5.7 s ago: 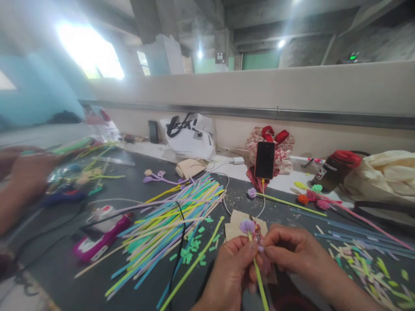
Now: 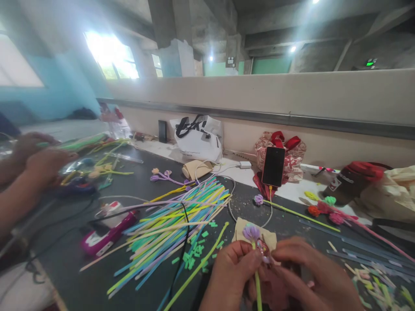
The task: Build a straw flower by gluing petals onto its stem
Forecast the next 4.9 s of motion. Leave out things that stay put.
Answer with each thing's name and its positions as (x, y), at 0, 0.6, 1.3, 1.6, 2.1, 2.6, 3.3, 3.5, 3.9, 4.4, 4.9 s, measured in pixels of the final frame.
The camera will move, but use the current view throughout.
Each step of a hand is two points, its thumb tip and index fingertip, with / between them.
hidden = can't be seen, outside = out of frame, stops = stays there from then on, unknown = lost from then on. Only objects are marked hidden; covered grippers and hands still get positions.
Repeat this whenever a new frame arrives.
purple flower on a yellow-green stem: (252, 235) (267, 249) (279, 275) (279, 275) (278, 275) (277, 274) (277, 273) (277, 272) (273, 256) (262, 251) (274, 268)
left hand: (261, 250)/(256, 261) (270, 264)/(264, 282) (280, 300)/(273, 306) (282, 302)/(271, 309) (281, 304)/(270, 310) (277, 305)/outside (279, 303)/outside (280, 302)/(283, 310) (274, 273)/(269, 290) (265, 271)/(264, 274) (260, 276)/(268, 281)
right hand: (277, 267)/(270, 265) (299, 262)/(293, 270) (289, 270)/(292, 285) (290, 270)/(290, 288) (284, 275)/(290, 290) (285, 274)/(293, 294) (281, 279)/(291, 294) (284, 279)/(291, 296) (313, 255)/(293, 249) (284, 272)/(271, 234) outside/(267, 259)

